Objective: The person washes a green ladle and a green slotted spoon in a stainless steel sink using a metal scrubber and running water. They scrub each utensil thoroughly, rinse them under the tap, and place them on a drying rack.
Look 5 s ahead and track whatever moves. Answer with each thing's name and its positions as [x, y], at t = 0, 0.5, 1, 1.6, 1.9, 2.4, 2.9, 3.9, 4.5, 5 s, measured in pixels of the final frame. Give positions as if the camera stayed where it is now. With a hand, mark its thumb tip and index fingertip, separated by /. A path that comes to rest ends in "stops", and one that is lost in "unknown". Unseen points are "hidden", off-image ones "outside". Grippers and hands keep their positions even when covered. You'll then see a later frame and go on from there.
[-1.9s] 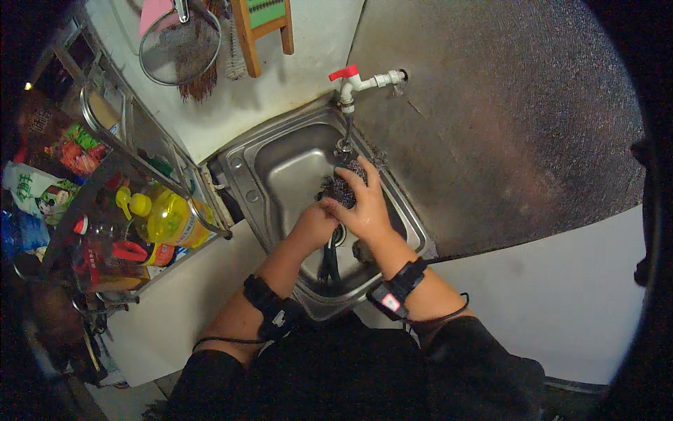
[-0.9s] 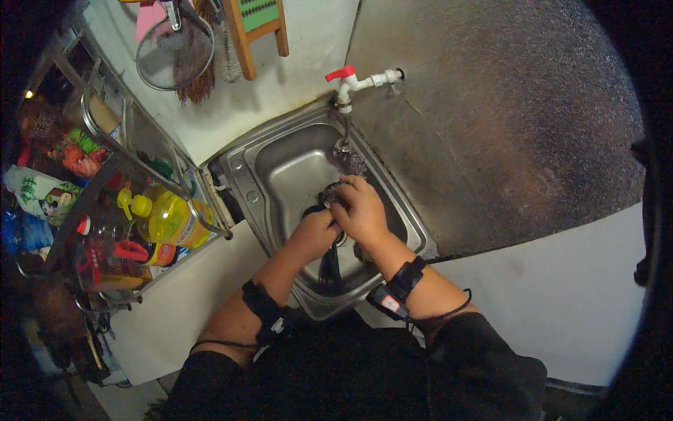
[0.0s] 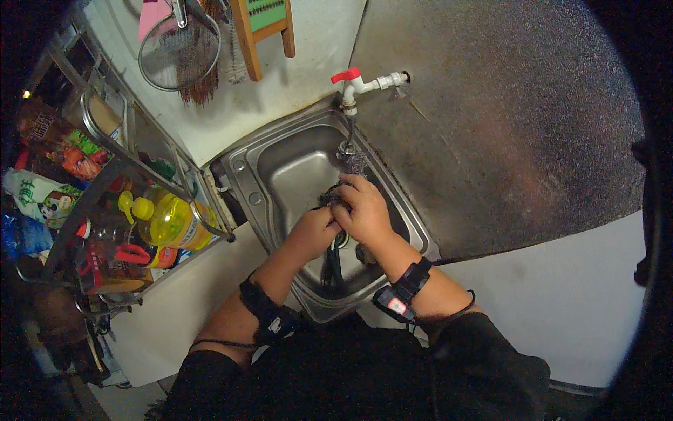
green ladle: [330, 196] [361, 204] [342, 173] [352, 180] [356, 193] [369, 199] [369, 177] [376, 172] [398, 169] [393, 151]
steel wool scrubber: [349, 174] [368, 177] [362, 172] [386, 167] [401, 158] [380, 170] [415, 179] [404, 175] [438, 166] [381, 182]
left hand: [346, 221]/[335, 221] [344, 222]/[338, 220] [346, 205]/[348, 209] [349, 206]/[347, 217] [342, 221]/[339, 226] [357, 222]/[348, 228] [361, 207]/[361, 207] [359, 215]/[367, 202] [356, 230]/[361, 234] [353, 217]/[356, 232]
right hand: [340, 204]/[342, 189] [366, 172]/[356, 180] [353, 182]/[362, 167] [379, 168]/[377, 165] [401, 149]/[397, 144] [377, 163]/[370, 168] [428, 163]/[410, 163] [374, 184]/[407, 165] [419, 159]/[420, 160] [398, 169]/[381, 171]

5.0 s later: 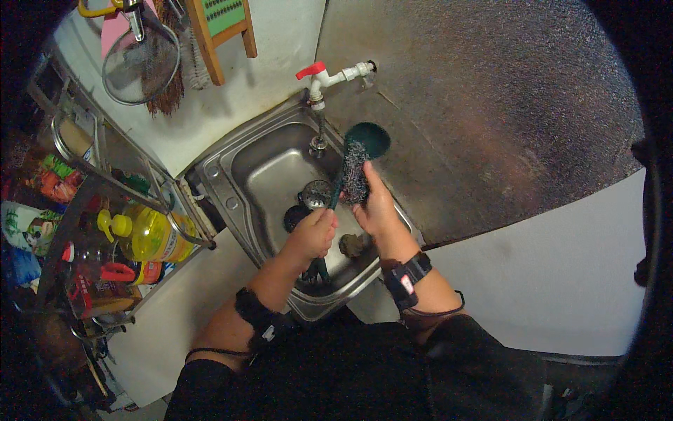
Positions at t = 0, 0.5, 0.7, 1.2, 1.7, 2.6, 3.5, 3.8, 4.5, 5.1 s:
green ladle: [364, 142] [376, 148] [368, 143] [351, 139] [349, 148] [335, 154] [309, 222] [307, 218] [320, 200] [322, 179]
steel wool scrubber: [354, 174] [348, 171] [349, 169] [333, 174] [344, 169] [345, 159] [332, 178] [331, 198] [349, 184] [321, 204]
left hand: [329, 212]/[334, 227] [334, 216]/[333, 232] [337, 215]/[337, 231] [324, 206]/[325, 221] [327, 220]/[328, 230] [323, 227]/[320, 236] [296, 253]/[292, 254] [298, 251]/[293, 257] [309, 248]/[304, 258] [312, 236]/[312, 244]
right hand: [370, 159]/[353, 163] [365, 150]/[353, 155] [355, 151]/[354, 153] [326, 176]/[324, 180] [344, 160]/[341, 161] [331, 161]/[331, 164] [331, 206]/[327, 202] [335, 199]/[326, 188] [341, 185]/[339, 183] [309, 210]/[306, 212]

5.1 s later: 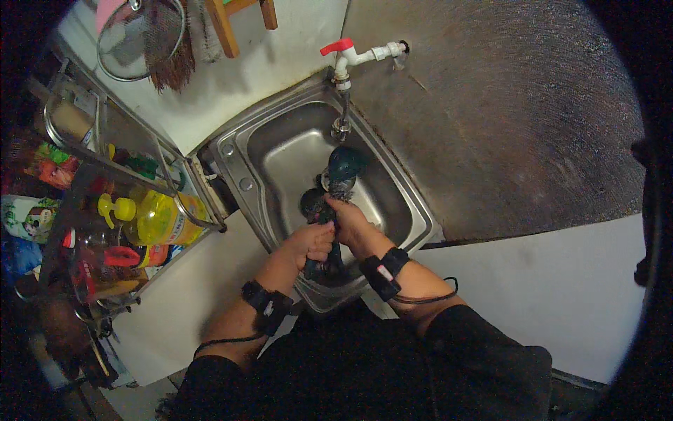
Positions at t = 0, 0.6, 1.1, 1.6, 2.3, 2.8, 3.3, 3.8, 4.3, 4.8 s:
green ladle: [344, 164] [316, 159] [334, 155] [334, 153] [329, 153] [337, 155] [329, 153] [332, 157] [333, 158] [328, 146]
steel wool scrubber: [341, 189] [346, 189] [355, 204] [355, 204] [355, 204] [355, 204] hidden hidden hidden hidden
red tap handle: [336, 46] [336, 46] [324, 51] [329, 50] [337, 47] stops
left hand: [330, 224]/[329, 232] [306, 199]/[315, 198] [339, 190]/[345, 190] [343, 187]/[345, 189] [335, 195]/[340, 197] [333, 198]/[343, 204] [329, 194]/[339, 200] [334, 197]/[343, 208] [328, 193]/[336, 203] [337, 167]/[343, 173]
right hand: [327, 195]/[324, 197] [342, 169]/[348, 161] [306, 53]/[319, 44] [305, 53]/[323, 51] [337, 149]/[341, 145] [342, 138]/[331, 142] [334, 142]/[332, 142] [334, 164]/[337, 153] [324, 182]/[323, 190] [339, 149]/[332, 156]

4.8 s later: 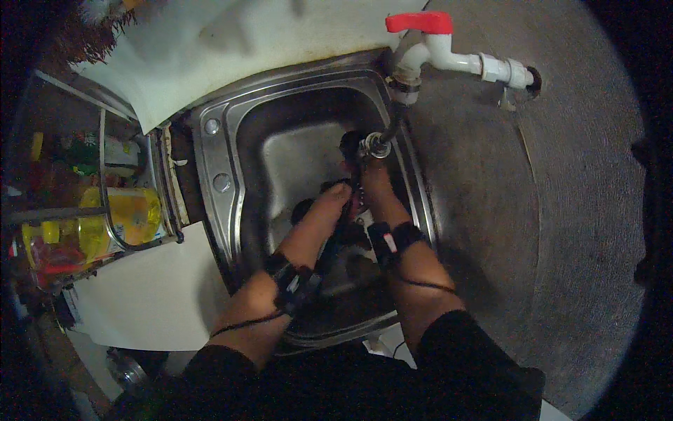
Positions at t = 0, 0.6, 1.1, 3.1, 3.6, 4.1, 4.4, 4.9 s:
green ladle: [351, 151] [351, 169] [350, 176] [342, 164] [347, 163] [340, 164] [354, 170] [345, 162]
left hand: [352, 187]/[358, 195] [359, 173]/[354, 168] [363, 182]/[364, 182] [344, 174]/[352, 177] [352, 187]/[353, 183] [349, 175]/[339, 181] [359, 159]/[350, 148] [344, 165]/[343, 160]
right hand: [363, 157]/[352, 161] [366, 161]/[370, 158] [357, 167]/[364, 164] [352, 157]/[353, 151] [345, 160]/[347, 153] [350, 167]/[355, 163] [360, 172]/[363, 174] [356, 162]/[365, 153]

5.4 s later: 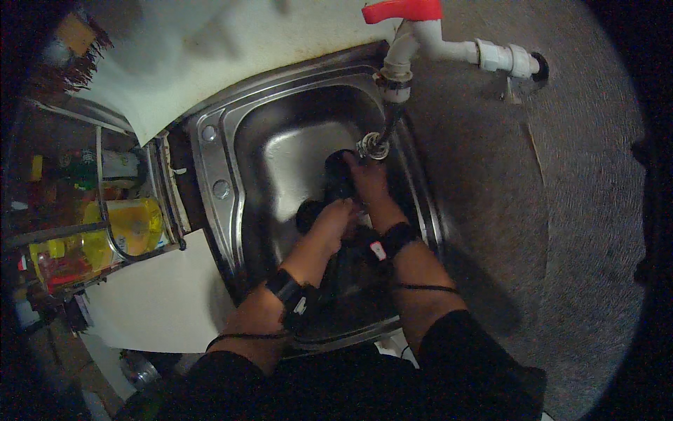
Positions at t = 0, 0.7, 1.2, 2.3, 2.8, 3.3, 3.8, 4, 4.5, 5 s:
green ladle: [339, 172] [356, 174] [302, 177] [435, 159] [372, 191] [331, 215] [215, 272] [271, 286] [300, 295] [282, 305]
red tap handle: [402, 11] [402, 11] [379, 15] [405, 5] stops
left hand: [350, 197]/[357, 205] [359, 204]/[363, 210] [299, 220]/[313, 234] [293, 247]/[309, 255] [195, 218]/[220, 195] [197, 243]/[222, 199] [178, 240]/[189, 193] [175, 248]/[185, 194] [211, 230]/[215, 170] [155, 239]/[153, 212]
right hand: [352, 158]/[357, 147] [429, 83]/[433, 59] [370, 16]/outside [498, 133]/[485, 135] [434, 191]/[420, 196] [379, 221]/[375, 227] [178, 279]/[171, 242] [179, 275]/[169, 246] [227, 261]/[226, 257] [139, 212]/[156, 197]

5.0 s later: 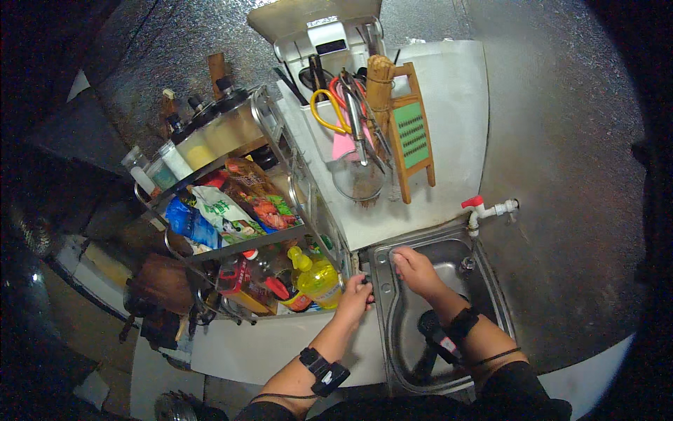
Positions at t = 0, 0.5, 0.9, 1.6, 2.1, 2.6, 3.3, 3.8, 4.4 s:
green ladle: [426, 321] hidden hidden [314, 183] [334, 197] [335, 215] stops
left hand: [370, 284]/[365, 276] [338, 317]/[341, 310] [328, 318]/[334, 316] [326, 316]/[332, 314] [342, 319]/[347, 318] [380, 327]/[386, 327] [406, 318]/[411, 317] [395, 314]/[398, 312] [401, 328]/[403, 327]
right hand: [395, 256]/[394, 258] [297, 124]/[300, 126] [311, 148]/[314, 149] [312, 160]/[312, 160] [342, 210]/[342, 206] [438, 354]/[442, 334] [487, 348]/[479, 325] [439, 320]/[441, 314] [435, 317]/[434, 314]

